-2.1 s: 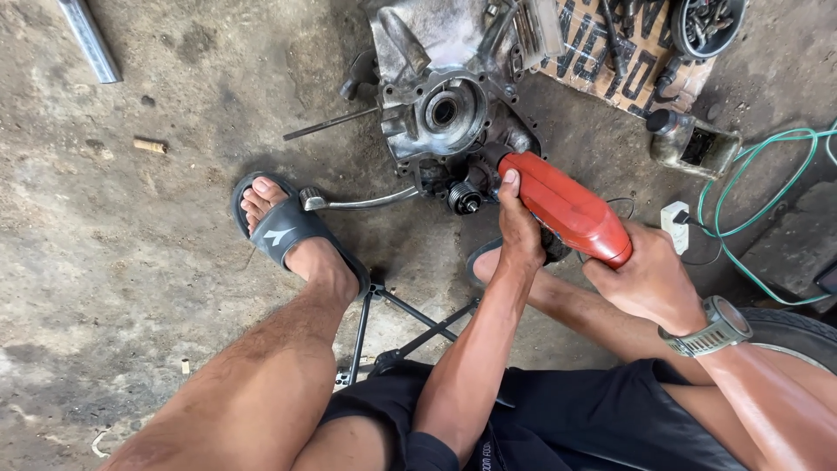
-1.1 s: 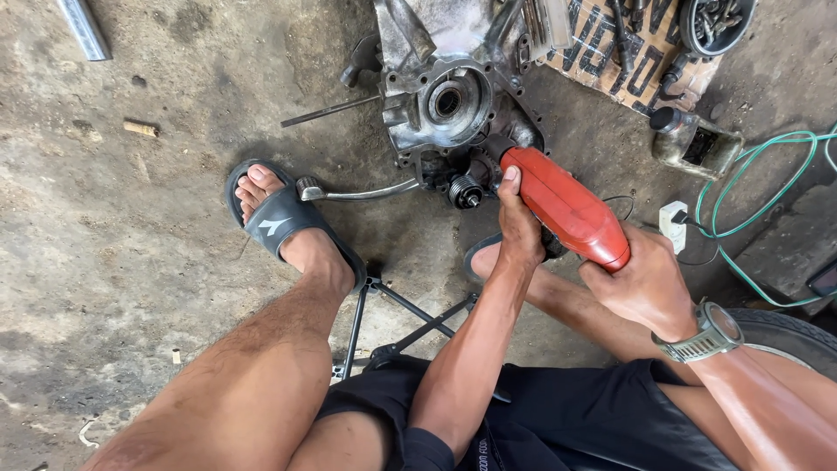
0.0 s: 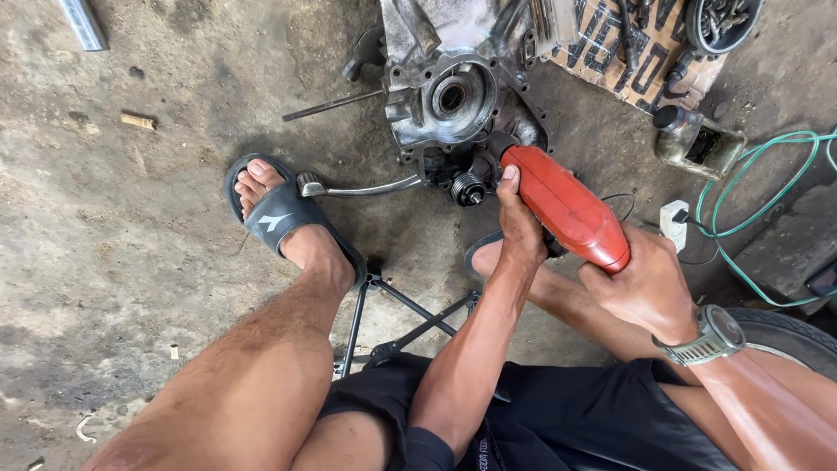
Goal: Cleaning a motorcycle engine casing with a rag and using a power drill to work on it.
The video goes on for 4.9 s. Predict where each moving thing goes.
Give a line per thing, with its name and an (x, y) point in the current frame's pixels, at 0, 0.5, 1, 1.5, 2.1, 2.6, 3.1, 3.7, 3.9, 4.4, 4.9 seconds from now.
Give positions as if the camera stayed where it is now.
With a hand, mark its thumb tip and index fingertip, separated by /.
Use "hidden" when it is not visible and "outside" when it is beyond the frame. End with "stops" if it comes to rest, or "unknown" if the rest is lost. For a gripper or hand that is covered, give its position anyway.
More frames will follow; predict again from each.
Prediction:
left hand: (507, 169)/(558, 169) (507, 170)/(555, 170) (510, 168)/(543, 166) (509, 170)/(539, 164) stops
right hand: (597, 265)/(618, 260) (595, 264)/(617, 259) (599, 263)/(622, 261) (597, 263)/(618, 258) (597, 261)/(617, 258) (600, 257)/(625, 256) (601, 252)/(626, 256) stops

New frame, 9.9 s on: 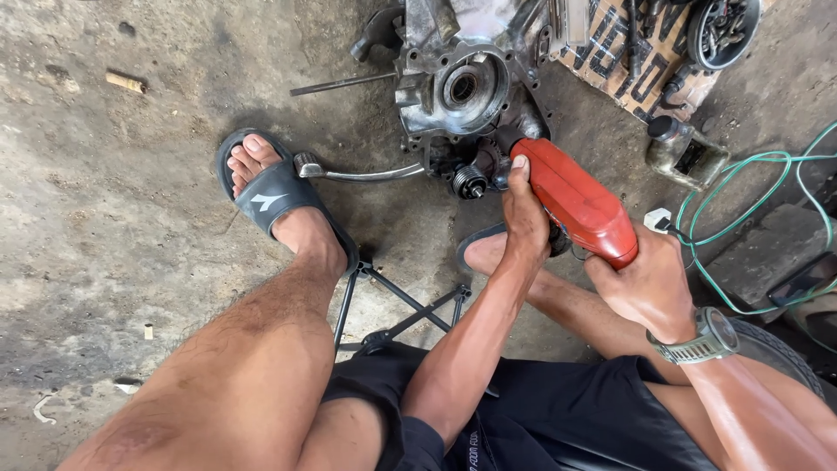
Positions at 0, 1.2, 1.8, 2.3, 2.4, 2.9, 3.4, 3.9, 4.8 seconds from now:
red power drill: (573, 199) (574, 202) (662, 249) (702, 226) (708, 215) (643, 117) (609, 56) (613, 62) (622, 73)
dark grey rag: (558, 242) (560, 246) (609, 221) (655, 243) (636, 235) (598, 232) (592, 222) (595, 215) (525, 221)
left hand: (519, 161)/(545, 167) (519, 164)/(550, 165) (653, 204)/(649, 226) (708, 228)/(671, 209) (675, 214)/(650, 219) (571, 187)/(589, 196) (569, 194)/(573, 181) (572, 186)/(568, 189) (521, 179)/(526, 189)
right hand: (601, 257)/(625, 261) (601, 262)/(621, 263) (747, 266)/(684, 295) (725, 258)/(686, 229) (725, 242)/(695, 210) (615, 152)/(667, 123) (575, 68)/(636, 58) (589, 87)/(647, 54) (506, 128)/(502, 113)

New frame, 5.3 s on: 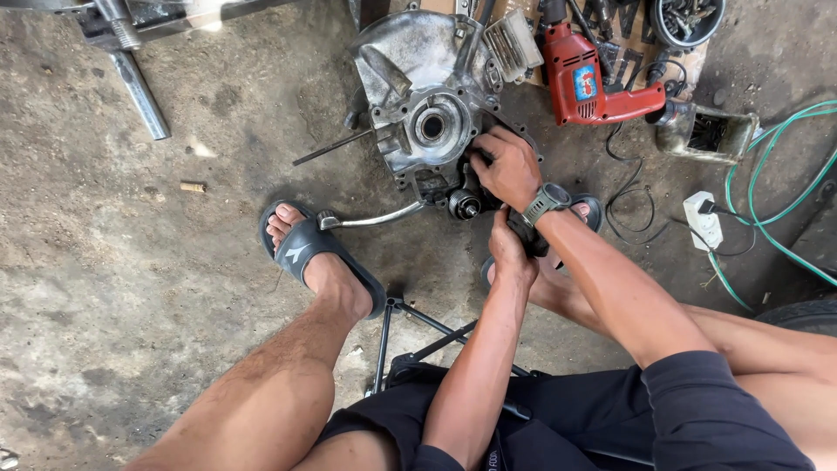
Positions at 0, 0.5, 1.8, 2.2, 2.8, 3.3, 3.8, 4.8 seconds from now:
right hand: (473, 152)/(472, 147) (483, 172)/(474, 151) (475, 152)/(477, 144) (475, 157)/(471, 152) (489, 177)/(475, 152) (485, 168)/(470, 136) (490, 163)/(475, 159) (496, 148)/(479, 145)

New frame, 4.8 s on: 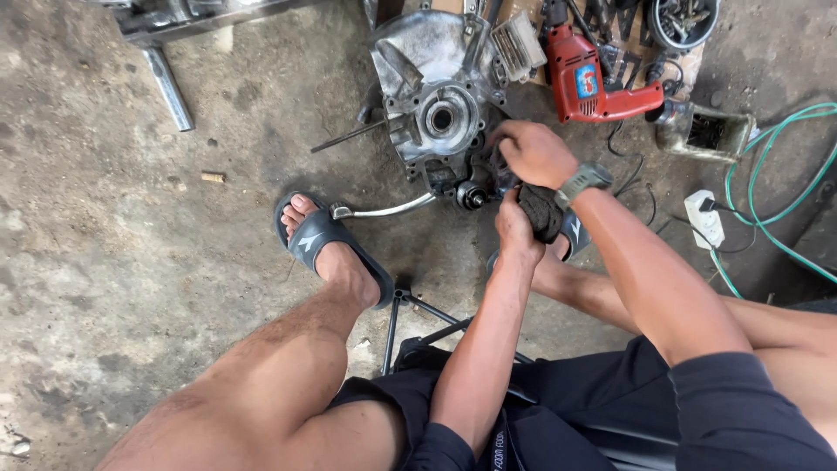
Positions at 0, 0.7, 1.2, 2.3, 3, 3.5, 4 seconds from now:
dark grey rag: (539, 211) (558, 141) (576, 128) (575, 129) (545, 169) (540, 182) (528, 172)
left hand: (518, 181)/(527, 190) (519, 147)/(574, 150) (509, 127)/(574, 114) (416, 135)/(369, 105) (404, 122)/(379, 128) (393, 132)/(376, 130) (404, 119)/(376, 132)
right hand: (502, 140)/(487, 138) (571, 96)/(562, 124) (599, 89)/(581, 88) (604, 90)/(600, 93) (548, 134)/(547, 129) (539, 149)/(543, 144) (536, 142)/(541, 133)

